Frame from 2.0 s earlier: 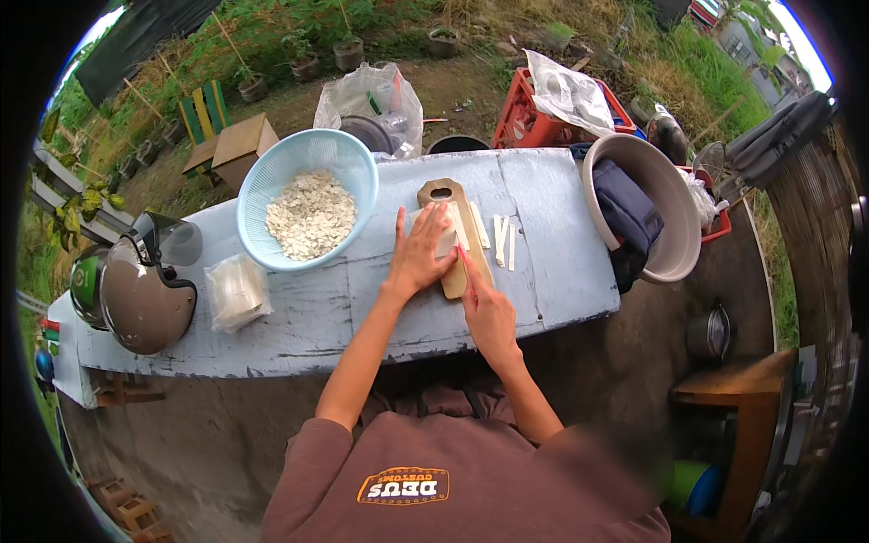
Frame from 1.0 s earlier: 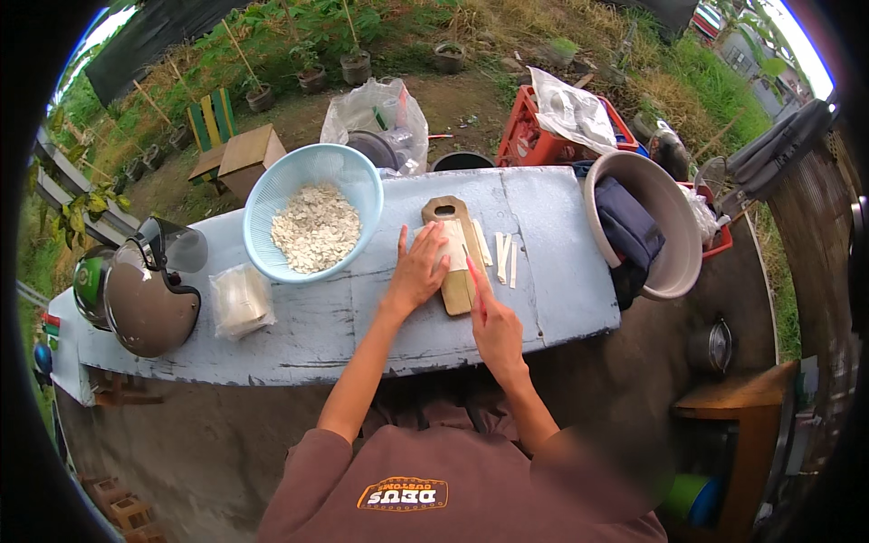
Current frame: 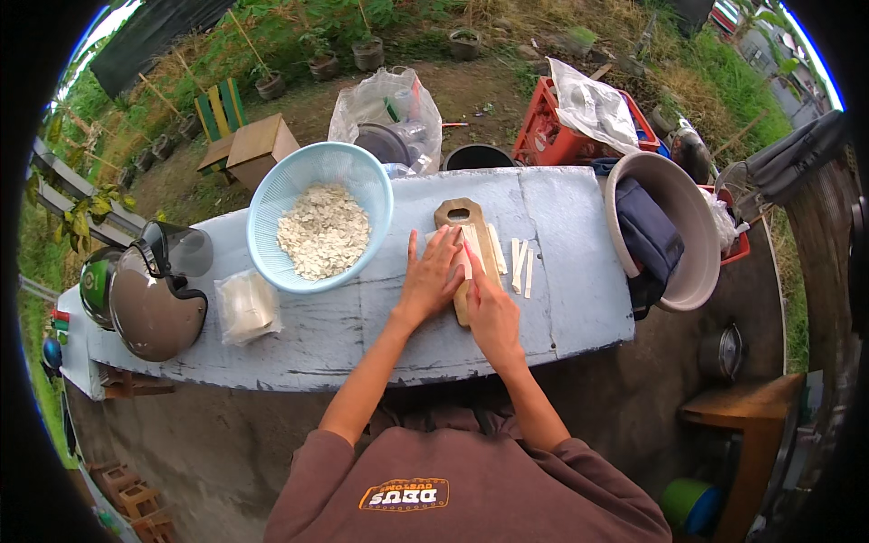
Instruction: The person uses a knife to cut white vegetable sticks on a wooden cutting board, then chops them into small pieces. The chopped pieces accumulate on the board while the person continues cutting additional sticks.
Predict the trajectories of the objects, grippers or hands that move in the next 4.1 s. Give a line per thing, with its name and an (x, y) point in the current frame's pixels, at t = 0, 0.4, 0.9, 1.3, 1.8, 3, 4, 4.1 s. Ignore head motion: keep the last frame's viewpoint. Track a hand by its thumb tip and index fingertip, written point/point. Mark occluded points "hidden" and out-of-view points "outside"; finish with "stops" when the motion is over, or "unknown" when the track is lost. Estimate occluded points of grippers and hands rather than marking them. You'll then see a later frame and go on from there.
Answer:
pink-handled knife: (470, 252) (471, 264) (473, 274) (475, 285) (487, 293) (462, 250) (466, 265) (466, 266)
left hand: (461, 267)/(457, 244) (465, 273)/(458, 243) (468, 272)/(458, 226) (465, 273)/(459, 227) (465, 269)/(460, 245) (459, 274)/(458, 251) (461, 271)/(454, 237) (461, 271)/(454, 237)
right hand: (470, 284)/(472, 249) (473, 297)/(475, 263) (477, 310)/(479, 274) (482, 321)/(482, 286) (492, 331)/(495, 296) (463, 284)/(468, 248) (472, 301)/(469, 266) (472, 301)/(469, 267)

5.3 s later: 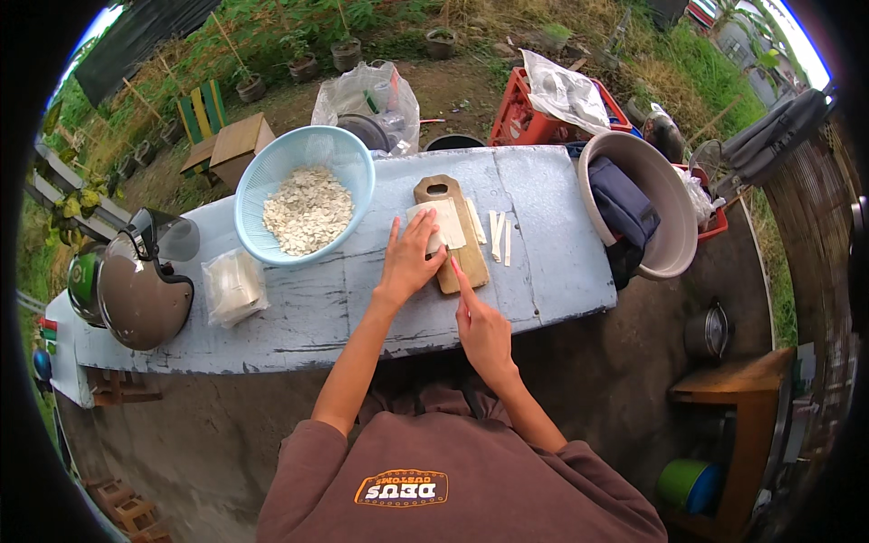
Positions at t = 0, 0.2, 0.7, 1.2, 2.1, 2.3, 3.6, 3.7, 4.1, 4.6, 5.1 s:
pink-handled knife: (454, 265) (457, 262) (443, 222) (437, 216) (438, 226) (440, 236) (458, 256) (453, 246) (435, 216) stops
left hand: (442, 247)/(432, 210) (441, 243)/(434, 206) (435, 244)/(432, 229) (434, 247)/(431, 231) (435, 244)/(430, 214) (437, 246)/(428, 210) (428, 237)/(429, 216) (427, 237)/(428, 223) (428, 243)/(429, 230) stops
right hand: (462, 305)/(462, 264) (464, 305)/(464, 264) (449, 256)/(449, 217) (439, 247)/(442, 211) (445, 262)/(443, 232) (449, 273)/(446, 241) (466, 291)/(463, 251) (460, 278)/(458, 240) (441, 248)/(442, 212) (436, 250)/(435, 215) (438, 257)/(438, 224)

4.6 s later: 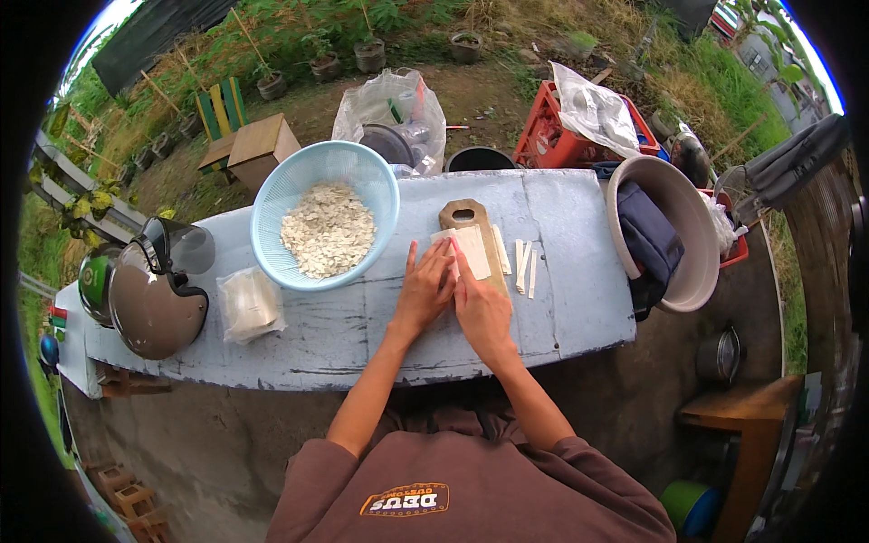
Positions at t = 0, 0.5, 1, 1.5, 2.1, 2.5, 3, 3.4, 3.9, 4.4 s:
pink-handled knife: (455, 247) (456, 251) (459, 261) (461, 270) (467, 297) (487, 277) (470, 259) (468, 270) (496, 259) (494, 242)
flat white vegetable slab: (459, 254) (459, 254) (459, 254) (459, 254) (459, 254) (459, 254) (445, 273) (442, 285) (463, 247) (460, 245)
bunch of white vegetable strips: hidden hidden hidden hidden hidden hidden (470, 253) (470, 253) (505, 248) (508, 247)
left hand: (451, 275)/(452, 257) (453, 274)/(451, 258) (453, 273)/(448, 243) (457, 276)/(446, 238) (454, 274)/(447, 236) (448, 265)/(443, 238) (439, 257)/(439, 238) (422, 269)/(418, 251) (449, 229)/(446, 210) (456, 278)/(460, 257)
right hand: (459, 281)/(460, 245) (460, 289)/(462, 255) (463, 299)/(463, 263) (467, 312)/(466, 277) (473, 340)/(474, 298) (492, 317)/(497, 281) (479, 292)/(480, 262) (478, 295)/(479, 274) (508, 286)/(506, 258) (497, 280)/(502, 240)

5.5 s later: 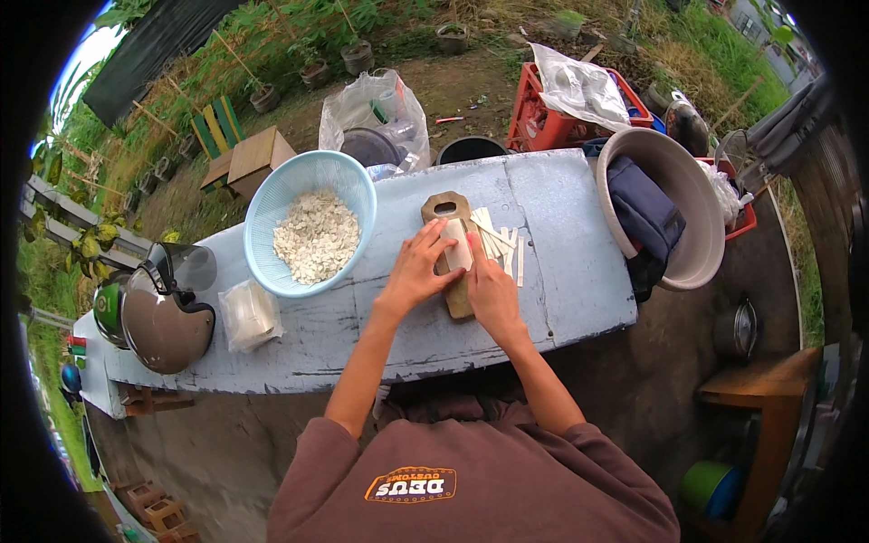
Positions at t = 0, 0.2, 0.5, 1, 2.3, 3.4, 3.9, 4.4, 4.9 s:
pink-handled knife: (470, 238) (465, 236) (461, 234) (458, 235) (464, 250) (474, 282) (480, 264) (458, 237) (456, 242)
left hand: (459, 272)/(454, 242) (462, 268)/(455, 242) (458, 264)/(454, 233) (456, 268)/(454, 241) (462, 268)/(453, 235) (463, 267)/(456, 222) (460, 270)/(452, 226) (458, 274)/(453, 244) (457, 274)/(452, 250)
right hand: (473, 269)/(474, 233) (469, 267)/(471, 230) (465, 268)/(466, 231) (464, 267)/(464, 230) (467, 283)/(470, 249) (479, 322)/(480, 283) (480, 303)/(483, 265) (459, 271)/(465, 236) (461, 273)/(463, 239)

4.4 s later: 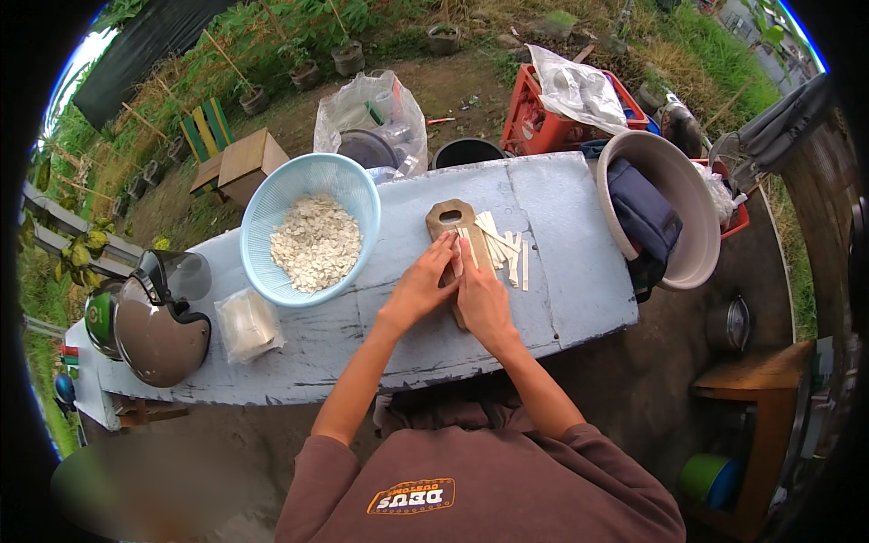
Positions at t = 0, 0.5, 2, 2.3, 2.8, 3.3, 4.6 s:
pink-handled knife: (460, 242) (459, 246) (479, 294) (471, 262) (454, 242) (453, 244) (469, 288)
right hand: (463, 276)/(467, 240) (464, 278)/(466, 243) (483, 332)/(484, 294) (476, 299)/(477, 263) (458, 276)/(461, 240) (459, 278)/(461, 243) (474, 330)/(476, 290)

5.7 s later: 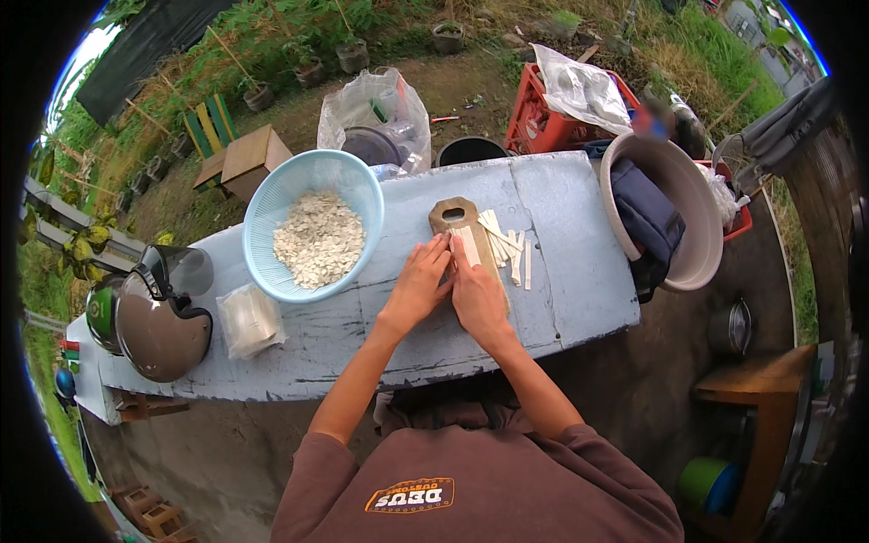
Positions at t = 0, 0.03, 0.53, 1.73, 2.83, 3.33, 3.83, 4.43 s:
pink-handled knife: (452, 240) (452, 241) (456, 247) (471, 290) (502, 247) (481, 243) (455, 276) (452, 270)
wooden cutting board: (466, 261) (466, 261) (466, 261) (466, 261) (463, 263) (441, 268) (420, 286) (425, 283)
flat white vegetable slab: (464, 250) (464, 250) (464, 250) (464, 250) (492, 239) stops
thin white vegetable stick: hidden hidden hidden hidden (447, 258) (428, 266) (425, 278) (432, 278)
left hand: (450, 280)/(449, 252) (450, 280)/(448, 252) (454, 275)/(450, 250) (457, 269)/(450, 249) (476, 288)/(450, 255) (445, 319)/(434, 267) (436, 293)/(436, 278) (432, 295)/(440, 269)
right hand: (458, 276)/(459, 238) (458, 276)/(459, 238) (458, 279)/(461, 246) (475, 331)/(477, 292) (505, 283)/(506, 249) (494, 275)/(487, 242) (475, 307)/(460, 272) (479, 299)/(459, 272)

